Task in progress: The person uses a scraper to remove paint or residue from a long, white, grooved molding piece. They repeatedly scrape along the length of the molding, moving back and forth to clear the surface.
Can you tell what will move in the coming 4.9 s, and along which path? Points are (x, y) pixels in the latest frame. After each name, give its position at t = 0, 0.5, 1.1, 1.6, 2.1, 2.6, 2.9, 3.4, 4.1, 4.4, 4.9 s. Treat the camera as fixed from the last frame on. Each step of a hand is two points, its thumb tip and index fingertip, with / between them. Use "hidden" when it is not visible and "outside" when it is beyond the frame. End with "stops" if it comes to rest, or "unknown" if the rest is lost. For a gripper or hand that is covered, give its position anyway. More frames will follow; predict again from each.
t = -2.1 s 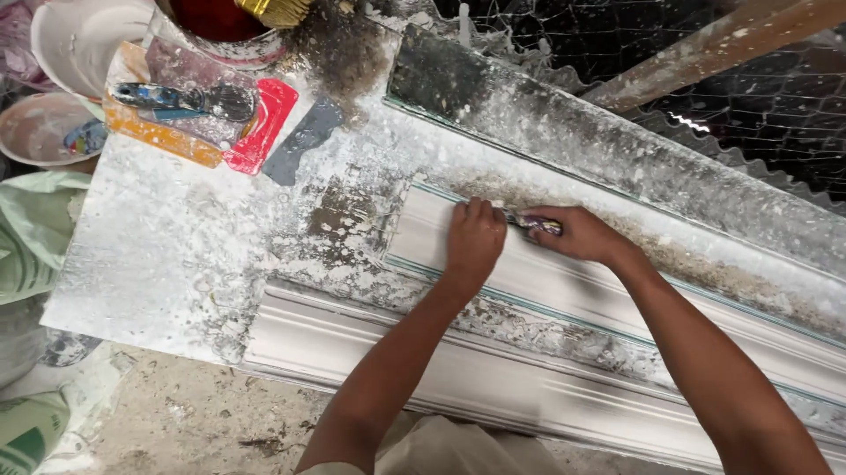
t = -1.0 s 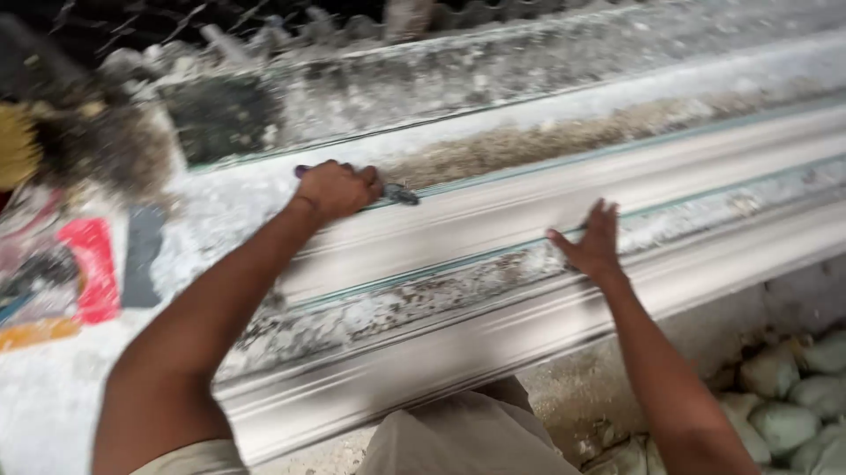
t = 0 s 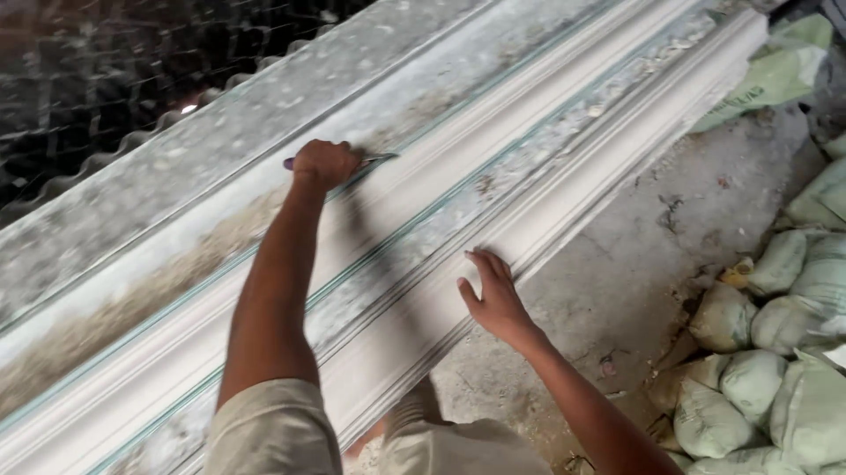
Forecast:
purple-handled metal scraper: (346, 161) (471, 100) (645, 52) (673, 20) (636, 32) (646, 25) outside (633, 3) (629, 13) (662, 43) (649, 320)
left hand: (360, 165)/(348, 165) (479, 105)/(469, 103) (648, 54)/(642, 59) (686, 16)/(678, 15) (648, 23)/(627, 48) (642, 37)/(644, 27) (663, 11)/(665, 2) (633, 12)/(629, 14) (635, 10)/(619, 26) (677, 58)/(651, 57) (676, 302)/(645, 319)
right hand: (458, 282)/(466, 253) (620, 173)/(620, 155) (740, 108)/(731, 98) (768, 71)/(759, 62) (784, 60)/(775, 54) (772, 59)/(762, 54) (762, 64)/(750, 58) (758, 65)/(747, 61) (752, 62)/(741, 58) (733, 63)/(720, 60) (642, 155)/(628, 151)

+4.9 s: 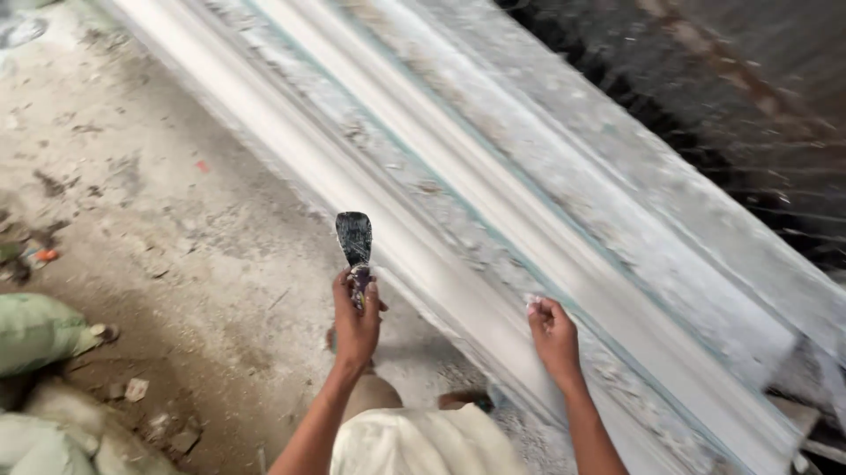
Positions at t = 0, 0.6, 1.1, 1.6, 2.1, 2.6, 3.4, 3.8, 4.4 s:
purple-handled metal scraper: (357, 261) (116, 265) (123, 109) outside outside outside outside outside outside
left hand: (376, 286)/(359, 269) (124, 278)/(123, 273) (114, 115)/(129, 119) outside outside outside outside outside outside
right hand: (534, 313)/(535, 303) (305, 199)/(314, 218) (256, 68)/(258, 76) outside outside outside outside outside (268, 24)/(317, 43)

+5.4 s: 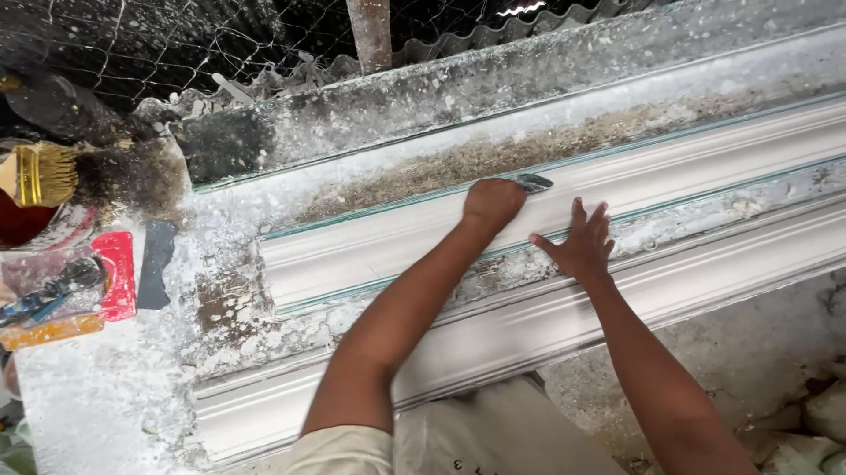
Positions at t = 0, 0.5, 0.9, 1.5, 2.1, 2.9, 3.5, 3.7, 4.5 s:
purple-handled metal scraper: (513, 186) (433, 200) (445, 201) (608, 170) (395, 198) (415, 184) (594, 168) (602, 172) (667, 155)
left hand: (503, 197)/(501, 204) (416, 212)/(409, 219) (433, 213)/(432, 216) (597, 178)/(594, 181) (404, 201)/(388, 204) (419, 189)/(401, 189) (584, 174)/(583, 169) (582, 182)/(601, 166) (662, 161)/(658, 153)
right hand: (530, 238)/(582, 197) (532, 238)/(583, 197) (532, 240)/(582, 199) (562, 263)/(577, 220) (641, 213)/(683, 176) (642, 212)/(687, 177) (650, 214)/(697, 179) (660, 211)/(708, 176) (764, 202)/(800, 166)

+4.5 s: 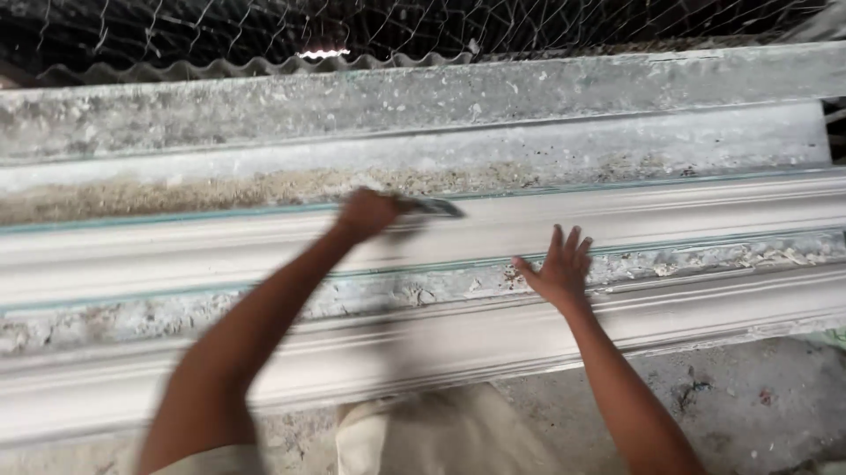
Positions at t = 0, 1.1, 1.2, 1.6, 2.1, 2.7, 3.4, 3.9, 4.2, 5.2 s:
purple-handled metal scraper: (412, 206) (566, 193) (612, 186) (541, 202) (504, 199) (548, 195) (626, 217) (733, 204) (600, 200) (765, 198)
left hand: (403, 213)/(407, 203) (554, 197)/(549, 200) (599, 190)/(593, 194) (538, 207)/(530, 201) (508, 202)/(488, 206) (551, 202)/(532, 198) (614, 229)/(631, 208) (722, 211)/(717, 201) (613, 208)/(590, 201) (753, 205)/(760, 192)
right hand: (513, 261)/(559, 226) (557, 255)/(591, 221) (558, 253)/(582, 225) (630, 253)/(665, 228) (626, 258)/(670, 228) (638, 251)/(673, 224) (778, 248)/(801, 222) (777, 243)/(803, 218) (777, 242)/(807, 214) (780, 248)/(810, 220)

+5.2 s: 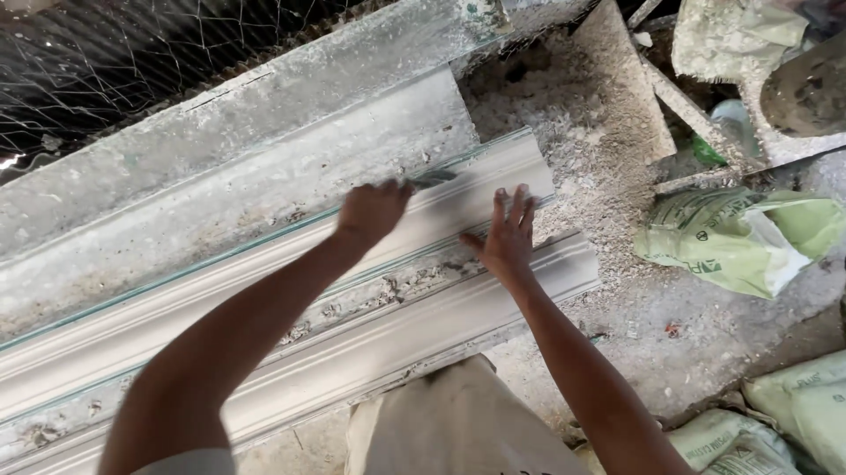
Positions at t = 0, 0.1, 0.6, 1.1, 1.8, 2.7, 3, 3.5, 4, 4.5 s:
purple-handled metal scraper: (410, 186) (460, 165) (384, 198) (472, 153) (432, 171) (216, 420) outside outside outside outside
left hand: (390, 201)/(403, 179) (447, 178)/(451, 168) (366, 215)/(384, 191) (454, 170)/(456, 165) (426, 185)/(428, 175) (231, 436)/(219, 423) outside outside outside outside
right hand: (457, 238)/(503, 189) (457, 237)/(503, 187) (458, 238)/(501, 185) (457, 237)/(499, 184) (454, 231)/(497, 181) (320, 327)/(327, 321) outside/(162, 471) outside outside outside

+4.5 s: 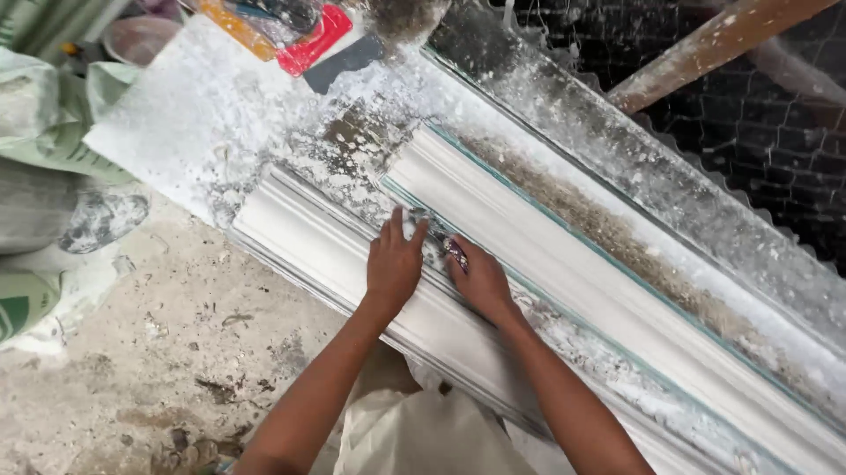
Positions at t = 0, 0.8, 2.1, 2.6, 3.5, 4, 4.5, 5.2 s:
purple-handled metal scraper: (443, 241) (407, 190) (494, 232) (568, 300) (652, 347) (571, 284) (700, 397) (737, 431)
left hand: (414, 249)/(420, 217) (403, 209)/(398, 199) (490, 231)/(483, 229) (555, 306)/(550, 302) (651, 354)/(635, 341) (575, 292)/(556, 279) (687, 397)/(682, 393) (736, 432)/(720, 420)
right hand: (447, 256)/(452, 235) (401, 216)/(419, 196) (570, 327)/(587, 317) (572, 330)/(591, 323) (666, 412)/(677, 404) (673, 410)/(687, 399) (671, 415)/(686, 405) outside

